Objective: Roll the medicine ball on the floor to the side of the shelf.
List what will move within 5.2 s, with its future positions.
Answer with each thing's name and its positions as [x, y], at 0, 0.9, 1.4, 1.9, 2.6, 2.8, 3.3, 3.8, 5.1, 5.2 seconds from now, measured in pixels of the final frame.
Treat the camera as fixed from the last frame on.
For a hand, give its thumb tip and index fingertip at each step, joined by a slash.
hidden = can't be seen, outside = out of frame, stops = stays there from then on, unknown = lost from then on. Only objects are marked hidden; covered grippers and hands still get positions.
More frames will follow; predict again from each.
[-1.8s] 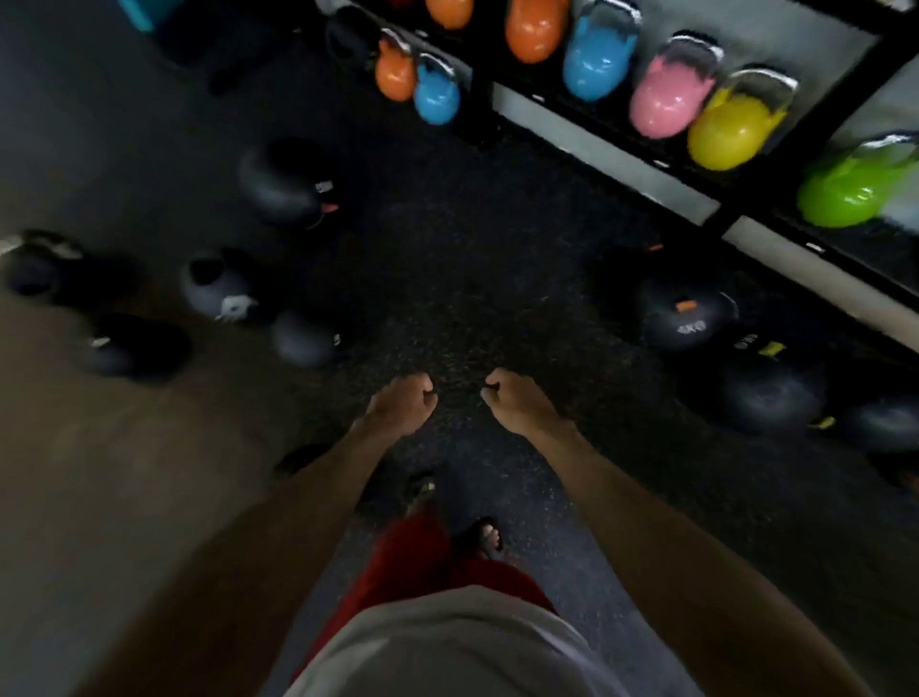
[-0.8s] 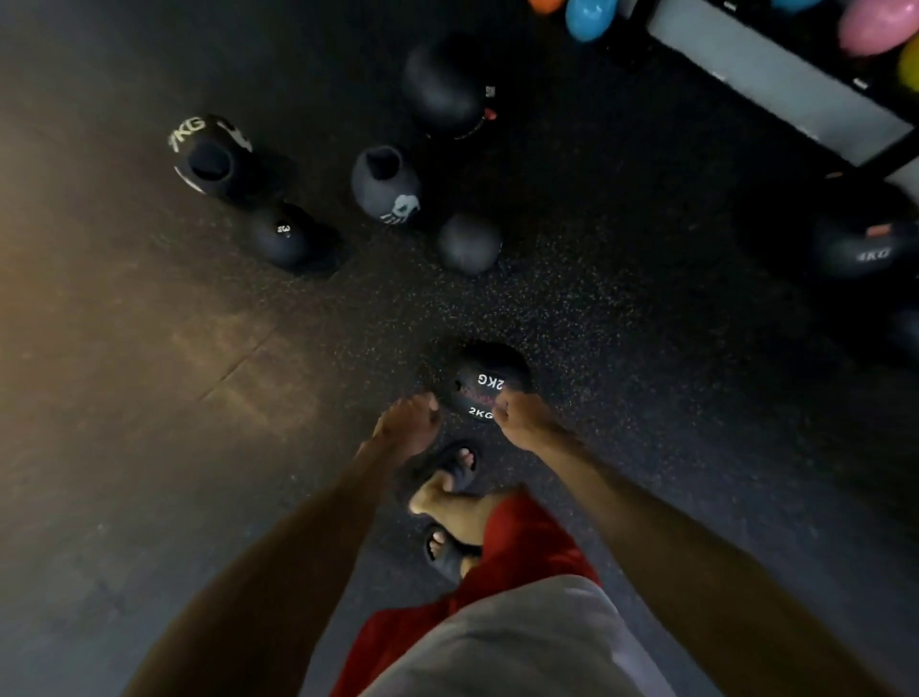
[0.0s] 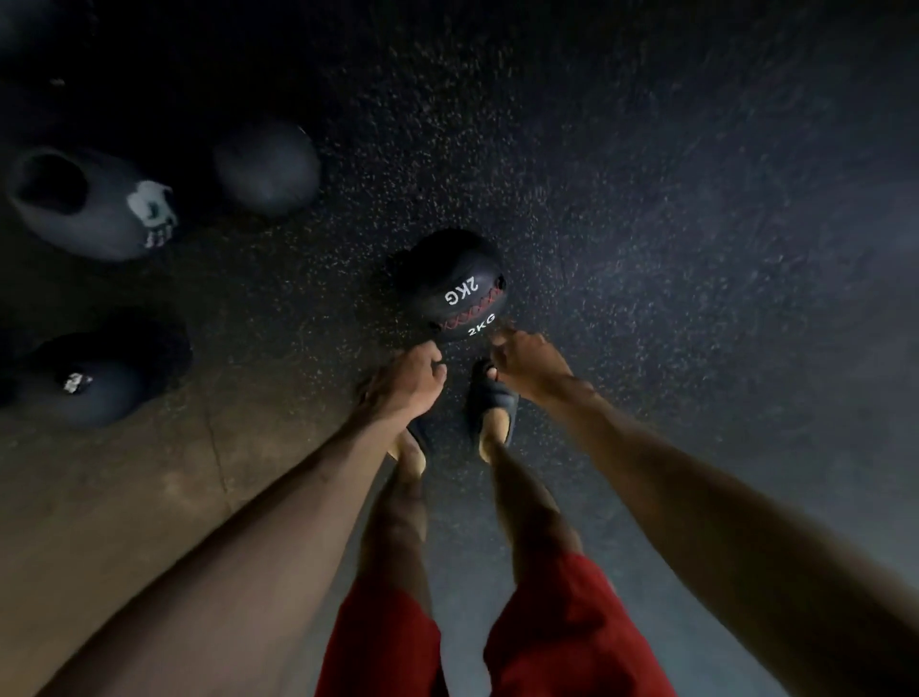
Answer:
black 2KG medicine ball: [455, 286] [460, 259] [476, 192] [493, 124] [509, 54] [523, 28] outside outside outside outside
left hand: [444, 366]/[442, 363] [432, 317]/[423, 259] [481, 169]/[458, 140] [488, 158]/[471, 96] [517, 17]/outside [526, 30]/outside outside outside outside outside
right hand: [495, 347]/[494, 347] [458, 283]/[500, 243] [489, 211]/[518, 183] [505, 107]/[538, 97] [530, 38]/[563, 8] outside outside outside outside outside

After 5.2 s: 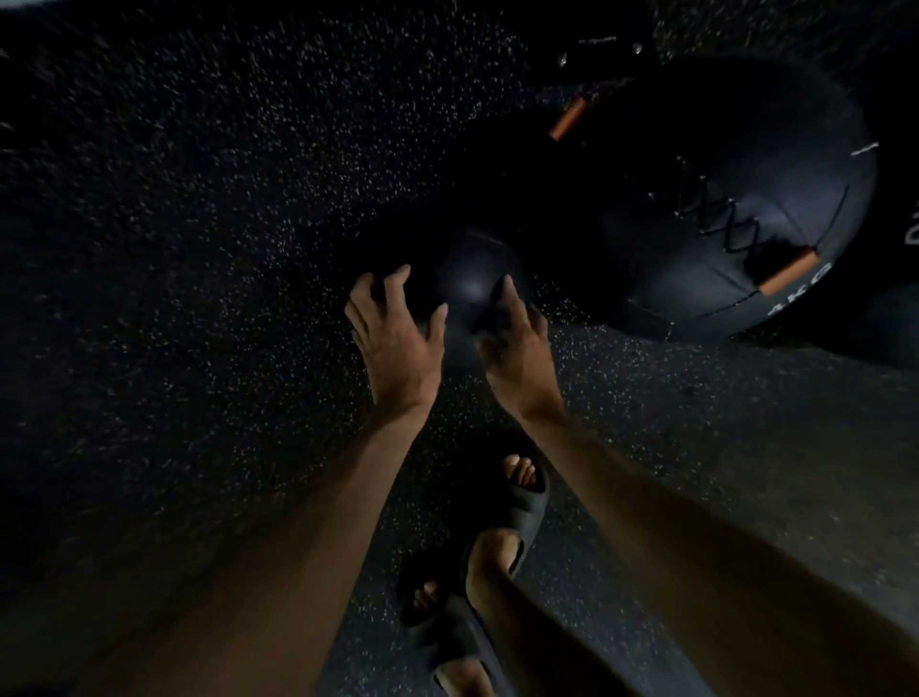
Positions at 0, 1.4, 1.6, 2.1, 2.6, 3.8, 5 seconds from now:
black 2KG medicine ball: [448, 285] [440, 254] stops
small dark 6KG rubber medicine ball: outside outside outside outside outside outside [176, 687]

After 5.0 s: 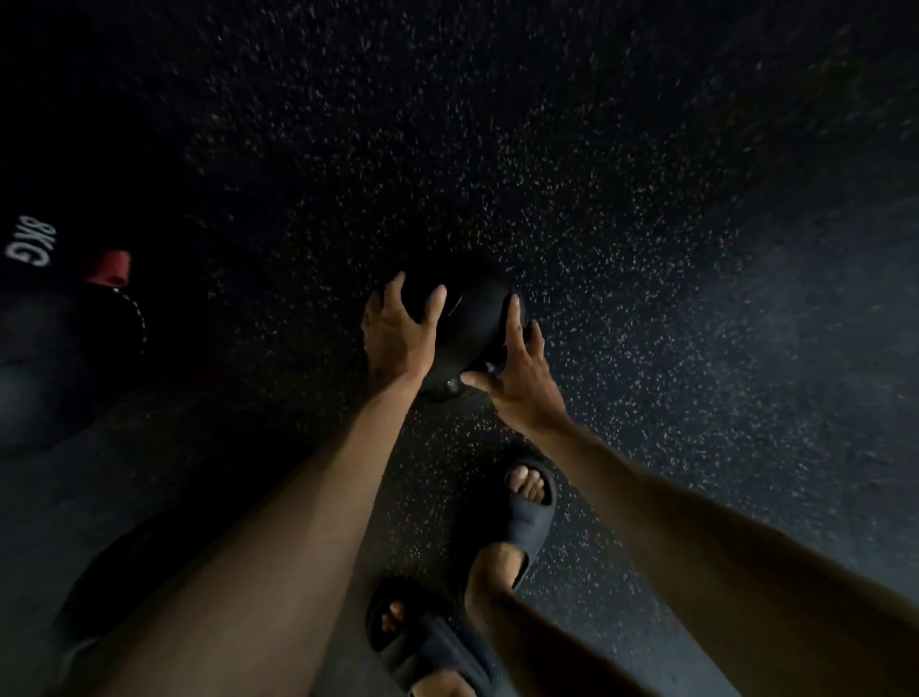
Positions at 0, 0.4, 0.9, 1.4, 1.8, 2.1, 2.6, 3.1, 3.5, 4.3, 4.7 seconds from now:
small dark 6KG rubber medicine ball: [455, 325] [451, 272] [432, 161] [427, 69] [443, 3] outside outside outside outside outside outside
left hand: [446, 294]/[401, 274] [447, 313]/[401, 217] [394, 85]/[376, 95] [433, 72]/[383, 6] outside outside outside outside outside outside outside
right hand: [460, 368]/[516, 293] [465, 216]/[502, 224] [433, 175]/[487, 112] outside/[491, 21] outside outside outside outside outside outside unknown

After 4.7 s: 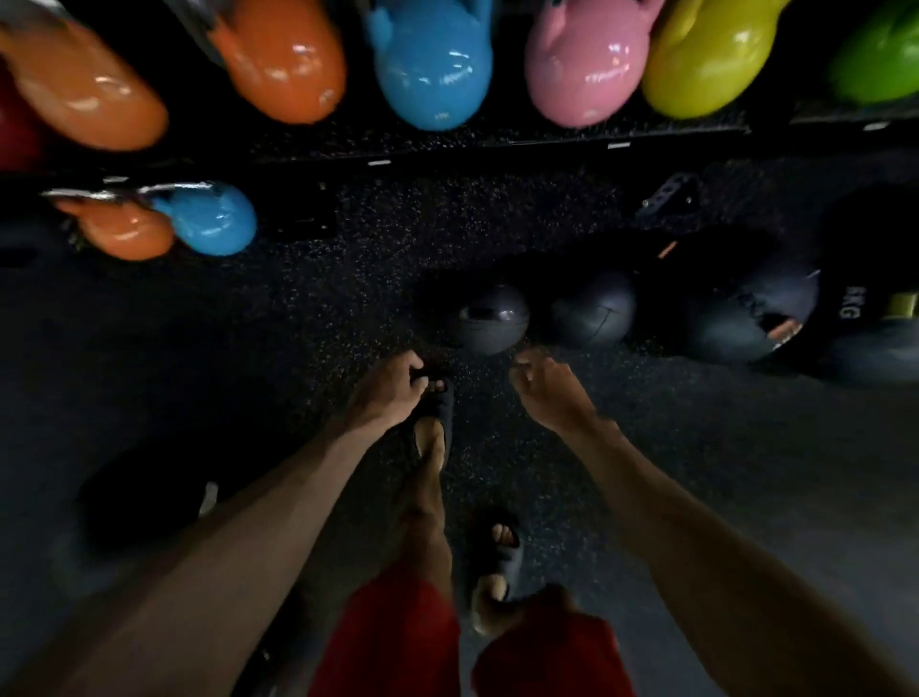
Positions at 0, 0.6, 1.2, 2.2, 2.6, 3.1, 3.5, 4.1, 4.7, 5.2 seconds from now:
large black 8KG medicine ball with red tabs: [171, 506] [171, 506] [171, 506] [171, 506] [171, 503] [193, 506] [223, 489] [256, 468] [328, 449] [349, 419]
left hand: [424, 376]/[419, 369] outside outside [92, 666]/[82, 648] [90, 599]/[76, 589] [116, 560]/[92, 547] [193, 560]/[176, 527] [194, 526]/[149, 488] [291, 510]/[290, 476] [330, 462]/[315, 408]
right hand: [518, 366]/[516, 362] outside/[276, 690] outside [120, 626]/[127, 579] [98, 582]/[107, 523] [175, 558]/[191, 508] [211, 558]/[213, 515] [237, 528]/[265, 480] [299, 516]/[350, 482] [346, 452]/[390, 432]

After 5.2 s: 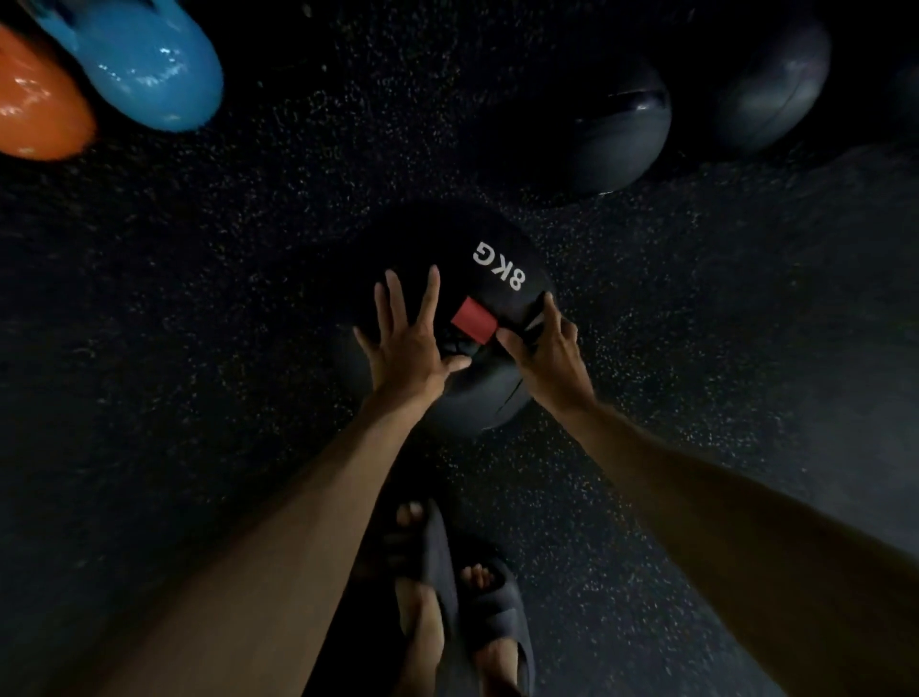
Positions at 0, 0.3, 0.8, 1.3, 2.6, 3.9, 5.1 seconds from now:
large black 8KG medicine ball with red tabs: [445, 319] [444, 281] [453, 234] [446, 158] [454, 152] stops
left hand: [469, 359]/[429, 267] [461, 236]/[423, 178] [451, 237]/[396, 173] [421, 58]/[375, 42] [341, 96]/[315, 123] unknown
right hand: [496, 333]/[550, 291] [454, 340]/[524, 269] [476, 240]/[536, 171] [468, 120]/[512, 72] outside/[543, 27] unknown

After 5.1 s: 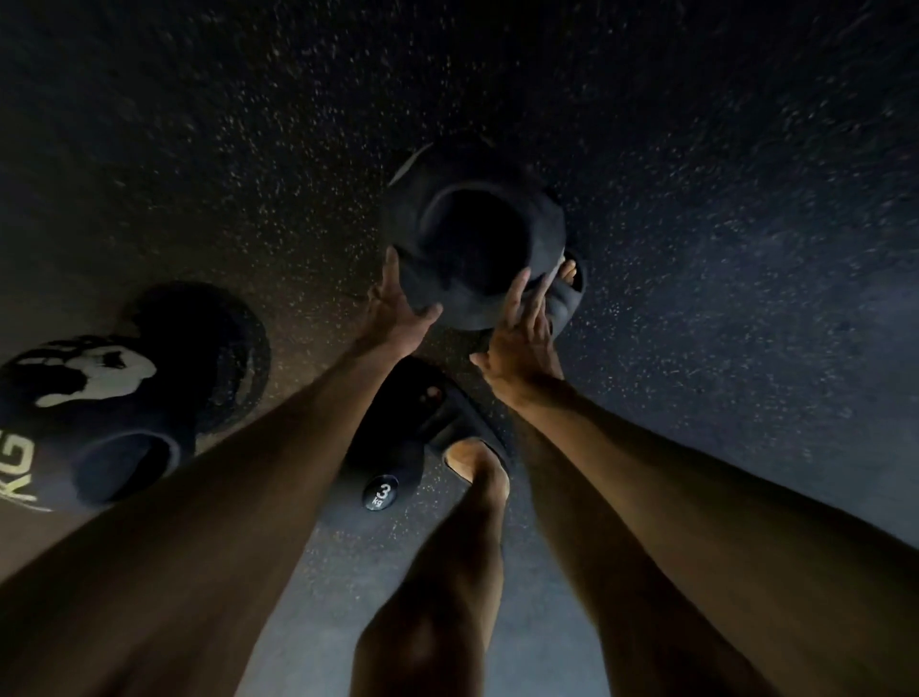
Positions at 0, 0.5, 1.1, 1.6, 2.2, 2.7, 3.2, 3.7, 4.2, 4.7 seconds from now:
gray 8KG medicine ball with handles: [472, 234] [483, 199] [548, 25] outside outside outside outside outside outside outside
left hand: [437, 303]/[387, 250] [443, 229]/[394, 189] outside outside outside outside outside outside outside outside
right hand: [466, 350]/[531, 275] [468, 249]/[549, 178] [572, 58]/[642, 4] outside outside outside outside outside outside outside

